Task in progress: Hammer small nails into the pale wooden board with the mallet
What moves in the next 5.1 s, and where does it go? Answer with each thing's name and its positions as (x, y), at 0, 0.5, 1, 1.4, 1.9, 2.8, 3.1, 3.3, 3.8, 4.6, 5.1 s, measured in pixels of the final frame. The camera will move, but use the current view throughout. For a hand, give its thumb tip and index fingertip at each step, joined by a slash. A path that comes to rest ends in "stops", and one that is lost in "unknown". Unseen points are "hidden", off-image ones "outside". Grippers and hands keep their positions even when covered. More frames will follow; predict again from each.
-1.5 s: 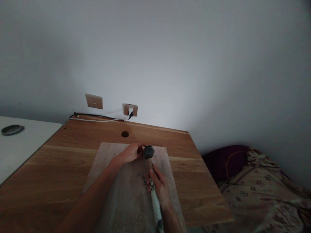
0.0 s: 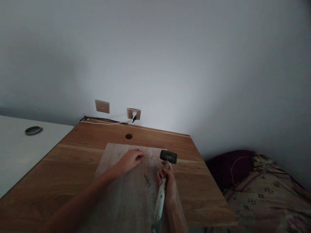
black rubber mallet with white handle: (164, 184) (163, 183) (154, 183) (147, 183) (147, 184) (158, 198) (158, 198) (157, 197) (157, 196) (152, 188) (140, 180)
left hand: (140, 161)/(144, 161) (140, 157)/(142, 157) (138, 158)/(143, 152) (137, 158)/(143, 149) (137, 158)/(143, 150) (145, 177)/(147, 182) (134, 159)/(137, 160) (131, 156)/(133, 159) (132, 156)/(134, 160) (134, 156)/(137, 154) (132, 155)/(137, 149)
right hand: (164, 168)/(162, 164) (163, 167)/(160, 163) (151, 164)/(148, 165) (142, 163)/(142, 166) (143, 164)/(143, 168) (155, 178)/(155, 182) (155, 178)/(154, 184) (155, 178)/(154, 184) (155, 179)/(154, 184) (149, 168)/(148, 173) (137, 162)/(136, 164)

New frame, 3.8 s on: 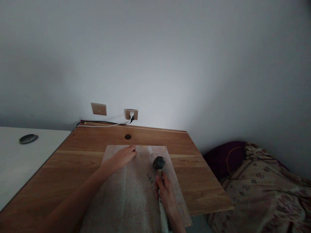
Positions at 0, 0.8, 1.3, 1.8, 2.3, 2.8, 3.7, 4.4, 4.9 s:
black rubber mallet with white handle: (160, 191) (154, 184) (143, 178) (145, 181) (155, 187) (166, 194) (166, 194) (143, 181) (138, 179)
left hand: (133, 155)/(135, 159) (134, 155)/(137, 153) (132, 155)/(137, 148) (132, 155)/(137, 148) (150, 179)/(152, 179) (148, 178)/(150, 182) (129, 155)/(132, 155) (128, 157)/(132, 151) (127, 157)/(132, 151)
right hand: (157, 175)/(156, 180) (151, 165)/(150, 170) (138, 160)/(137, 162) (139, 163)/(139, 166) unknown

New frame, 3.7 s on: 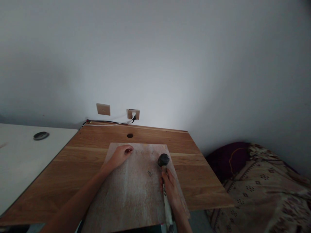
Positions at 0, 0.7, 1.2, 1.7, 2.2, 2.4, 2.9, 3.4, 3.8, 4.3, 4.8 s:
black rubber mallet with white handle: (165, 188) (143, 175) (139, 173) (139, 175) (166, 186) (166, 187) (165, 186) (165, 186) (165, 186) (165, 186) (151, 182)
left hand: (131, 152)/(133, 152) (130, 154)/(134, 149) (129, 154)/(133, 148) (128, 153)/(134, 147) (135, 155)/(138, 154) (149, 173)/(153, 171) (150, 175)/(150, 176) (127, 150)/(130, 150) stops
right hand: (162, 171)/(161, 177) (137, 156)/(137, 160) (133, 157)/(133, 160) (134, 158)/(134, 162) (162, 168)/(162, 174) (162, 169)/(162, 174) (162, 168)/(162, 174) (161, 168)/(162, 176) (162, 169)/(162, 177) (161, 169)/(162, 176) (146, 167)/(146, 171)

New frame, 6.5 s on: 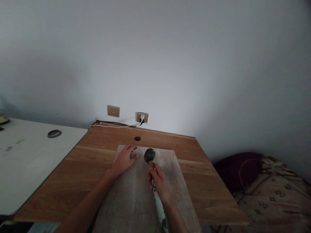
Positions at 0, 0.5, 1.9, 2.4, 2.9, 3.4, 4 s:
black rubber mallet with white handle: (154, 184) (172, 193) (149, 181) (137, 176) (152, 187) (151, 195) (156, 177)
left hand: (134, 155)/(137, 150) (156, 181)/(158, 188) (129, 155)/(132, 151) (127, 156)/(131, 149) (129, 157)/(132, 150) (129, 155)/(131, 151) (111, 182)/(113, 173)
right hand: (149, 166)/(148, 170) (169, 175)/(168, 180) (145, 163)/(143, 166) (132, 158)/(132, 162) (152, 169)/(149, 167) (155, 186)/(155, 180) (171, 198)/(167, 196)

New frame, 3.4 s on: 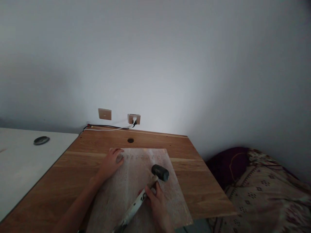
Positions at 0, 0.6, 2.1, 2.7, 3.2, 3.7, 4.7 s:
black rubber mallet with white handle: (143, 195) (148, 178) stops
pale wooden board: (138, 188) (138, 188) (158, 181) (143, 174) stops
left hand: (121, 158)/(124, 153) (103, 185)/(106, 177) (131, 187)/(132, 182) (128, 151)/(129, 151) (129, 149)/(132, 149) (131, 148)/(133, 149) (137, 141)/(138, 142)
right hand: (147, 185)/(148, 180) (163, 196)/(159, 195) (207, 213)/(197, 200) (182, 175)/(180, 172) (162, 145)/(161, 145) (161, 148)/(162, 146) (164, 143)/(163, 146)

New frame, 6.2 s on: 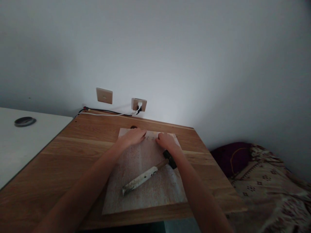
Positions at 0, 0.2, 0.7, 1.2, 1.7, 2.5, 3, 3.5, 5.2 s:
pale wooden board: (148, 166) (148, 166) (148, 166) (148, 166) (148, 166) (148, 166) (148, 166) (148, 166) (136, 177)
bunch of small nails: hidden hidden hidden hidden hidden (155, 142) (150, 152) stops
right hand: (156, 139)/(161, 141) (161, 128)/(162, 135) (152, 136)/(154, 140) (155, 132)/(155, 135) (149, 122)/(150, 127) (174, 137)/(168, 141) (192, 180)/(191, 174) (191, 197)/(191, 187) (185, 203)/(182, 195)

